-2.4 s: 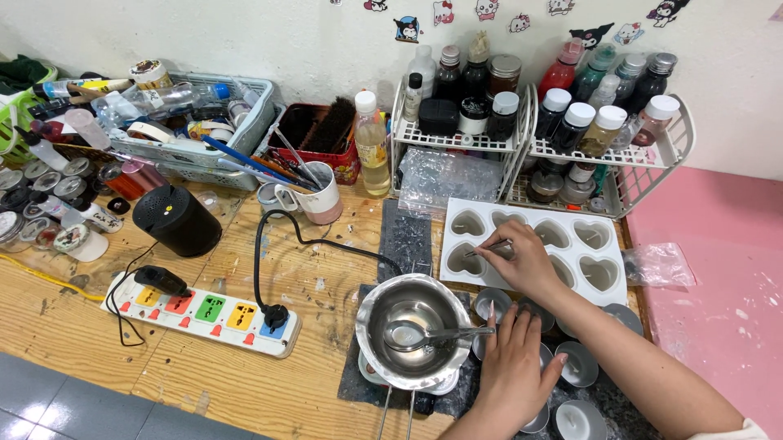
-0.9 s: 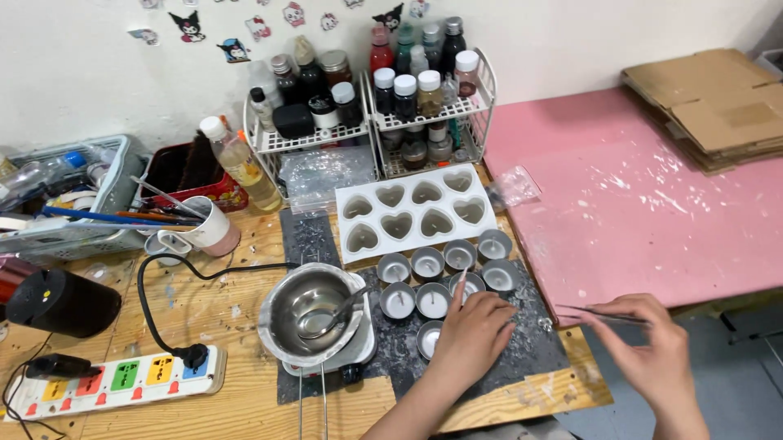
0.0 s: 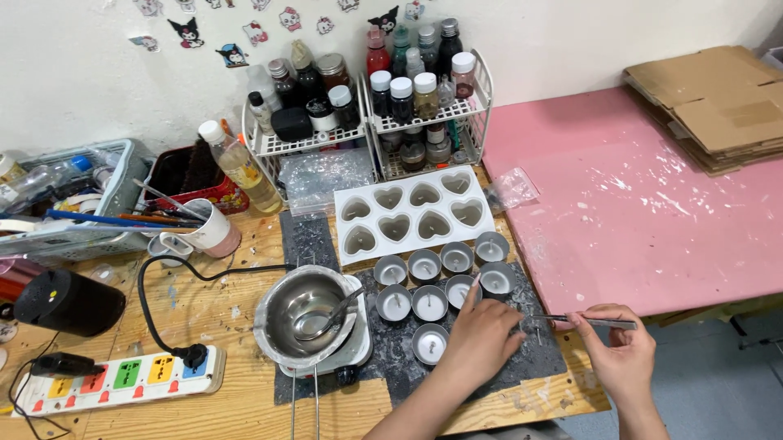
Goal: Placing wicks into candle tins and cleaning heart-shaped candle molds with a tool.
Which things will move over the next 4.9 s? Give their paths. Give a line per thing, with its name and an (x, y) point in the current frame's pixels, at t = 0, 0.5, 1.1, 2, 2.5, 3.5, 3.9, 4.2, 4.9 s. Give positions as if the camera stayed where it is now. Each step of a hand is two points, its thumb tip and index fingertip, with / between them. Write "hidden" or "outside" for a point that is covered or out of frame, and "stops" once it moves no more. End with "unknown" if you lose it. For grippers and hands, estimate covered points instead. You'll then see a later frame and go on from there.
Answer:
metal tweezers: (590, 321) (584, 316) (574, 315) (599, 334) (543, 362) (587, 294) (475, 215) (362, 189) (344, 193)
left hand: (522, 340)/(519, 320) (508, 333)/(506, 308) (479, 308)/(478, 296) (525, 342)/(526, 340) (495, 340)/(497, 330) (475, 300)/(467, 279) (450, 285)/(426, 257) (447, 282)/(424, 258) (445, 281)/(421, 258)
right hand: (576, 321)/(588, 315) (566, 317)/(574, 313) (558, 319)/(560, 306) (588, 334)/(593, 326) (535, 361)/(530, 341) (586, 289)/(586, 271) (457, 226)/(450, 211) (357, 197)/(354, 188) (341, 202)/(342, 195)

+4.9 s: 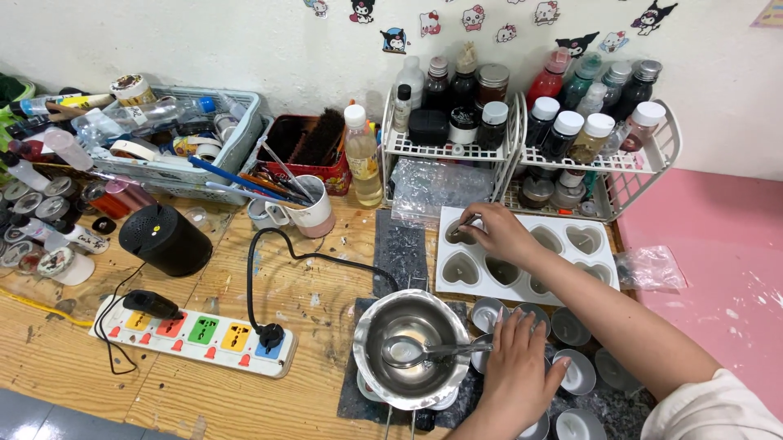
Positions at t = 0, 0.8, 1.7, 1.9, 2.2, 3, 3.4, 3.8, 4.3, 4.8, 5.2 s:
metal tweezers: (467, 222) (472, 220) (533, 216) (603, 242) (770, 381) outside outside outside outside outside outside
small candle wick with metal base: (456, 233) (457, 231) (487, 232) (534, 251) (665, 351) outside outside outside (660, 417) (644, 435) outside
left hand: (565, 364)/(538, 324) (566, 362)/(539, 326) (569, 364)/(541, 325) (570, 370)/(544, 331) (568, 374)/(545, 335) (588, 393)/(572, 355) (593, 395)/(576, 359) (594, 400)/(584, 364) (609, 409)/(601, 371) outside/(651, 436) outside
right hand: (461, 231)/(464, 223) (466, 228)/(469, 219) (521, 221)/(531, 213) (589, 246)/(600, 240) (748, 378)/(771, 376) outside outside outside outside outside outside

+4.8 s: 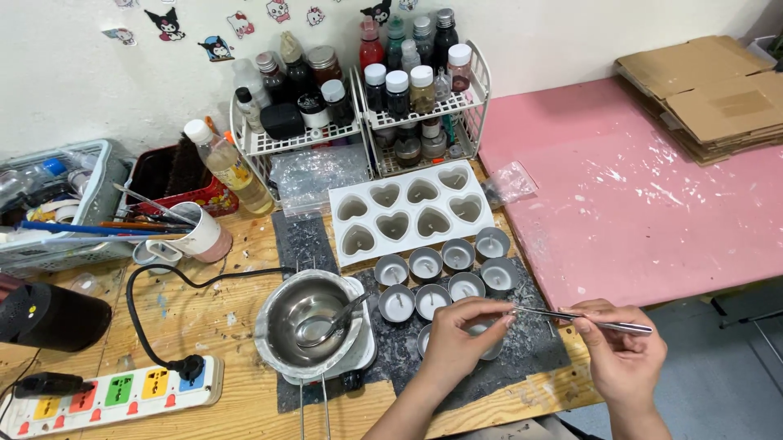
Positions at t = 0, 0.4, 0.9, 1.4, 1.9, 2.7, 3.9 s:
metal tweezers: (587, 320) (589, 331) (589, 332) (588, 330) (581, 324) (358, 190) (348, 190)
small candle wick with metal base: (514, 310) (508, 317) (507, 318) (506, 317) (502, 313) (345, 211) (346, 210)
left hand: (509, 322)/(512, 307) (503, 327)/(506, 311) (502, 328)/(503, 310) (501, 328)/(502, 310) (498, 328)/(497, 306) (447, 302)/(422, 273) (445, 301)/(423, 273)
right hand: (580, 323)/(591, 319) (588, 335)/(594, 324) (586, 338)/(590, 325) (583, 335)/(590, 324) (577, 331)/(585, 320) (355, 196)/(357, 189) (344, 194)/(348, 187)

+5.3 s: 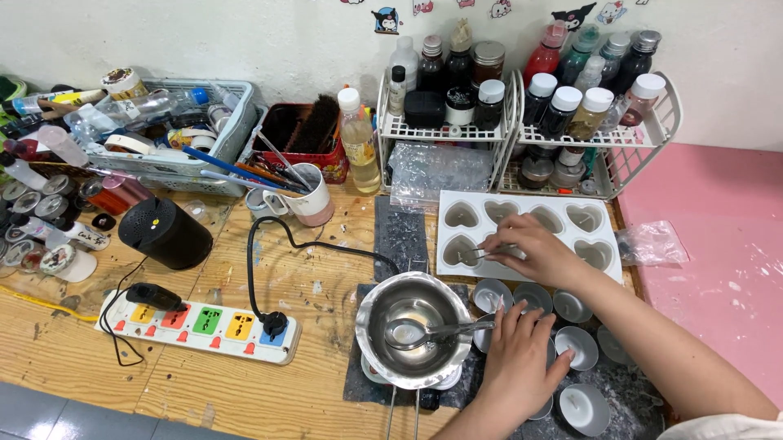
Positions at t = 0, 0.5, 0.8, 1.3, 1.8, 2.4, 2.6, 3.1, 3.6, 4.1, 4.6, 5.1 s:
metal tweezers: (497, 249) (485, 242) (488, 231) (489, 231) (493, 229) (722, 245) (720, 267) (655, 252) (594, 218) (582, 223) (583, 210) (589, 211)
left hand: (569, 357)/(547, 319) (570, 358)/(551, 319) (571, 360)/(550, 320) (571, 361)/(551, 322) (571, 363)/(549, 322) (573, 360)/(547, 317) (567, 352)/(541, 311) (568, 321)/(531, 285) stops
right hand: (492, 262)/(486, 250) (483, 248)/(482, 242) (485, 237)/(491, 231) (484, 235)/(491, 227) (490, 235)/(496, 224) (708, 249)/(718, 235) (711, 272)/(721, 260) (654, 258)/(654, 245) (590, 224)/(596, 212) (569, 230)/(575, 221) (579, 213)/(586, 209) (583, 209)/(588, 207)

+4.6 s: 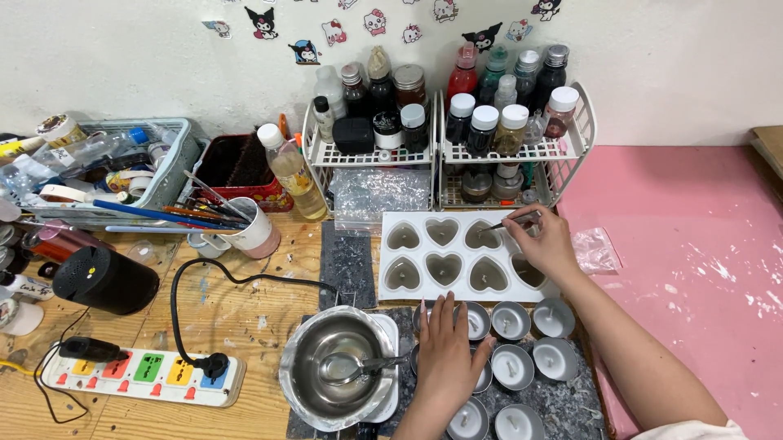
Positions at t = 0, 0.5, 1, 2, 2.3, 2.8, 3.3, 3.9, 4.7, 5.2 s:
metal tweezers: (511, 221) (516, 222) (516, 220) (557, 285) (557, 284) (557, 282) (561, 273) (560, 274) (576, 268) (606, 277)
small candle wick with metal base: (530, 272) (530, 272) (530, 272) (530, 272) (530, 273) (532, 274) (530, 271) (529, 271) (536, 272) (551, 276)
left hand: (492, 340)/(458, 306) (493, 342)/(459, 308) (492, 342)/(459, 308) (494, 347)/(463, 313) (496, 348)/(464, 315) (499, 350)/(466, 316) (499, 352)/(467, 316) (499, 353)/(466, 318) (500, 355)/(468, 318) (501, 360)/(471, 320)
right hand: (507, 224)/(515, 220) (510, 221)/(515, 218) (509, 221)/(517, 218) (552, 293)/(555, 282) (547, 292)/(550, 281) (550, 289)/(552, 278) (563, 279)/(563, 268) (558, 279)/(560, 270) (570, 270)/(576, 265) (599, 276)/(608, 274)

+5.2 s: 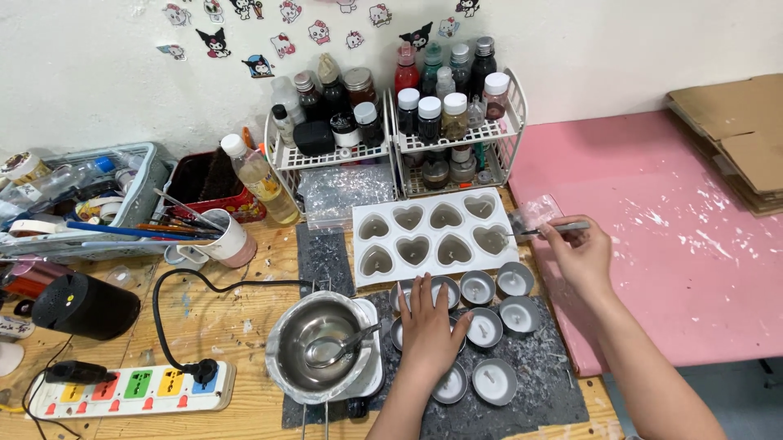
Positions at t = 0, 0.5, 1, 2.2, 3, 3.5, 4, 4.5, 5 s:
metal tweezers: (551, 229) (597, 329) (618, 360) (626, 393) (585, 347) (569, 353) (570, 356) (563, 366) (548, 371)
small candle wick with metal base: (507, 237) (553, 329) (566, 362) (566, 368) (507, 327) (500, 328) (495, 331) (491, 329) (485, 327)
left hand: (470, 316)/(441, 287) (486, 330)/(461, 295) (499, 341)/(482, 304) (537, 372)/(536, 374) (494, 348)/(494, 338) (493, 338)/(494, 323) (493, 338)/(494, 319) (494, 338)/(497, 316) (488, 335)/(485, 303)
right hand: (545, 229)/(552, 226) (593, 329)/(598, 324) (622, 371)/(624, 350) (624, 391)/(627, 379) (575, 350)/(590, 331) (559, 353)/(570, 346) (562, 356)/(571, 350) (551, 364)/(564, 359) (536, 372)/(542, 365)

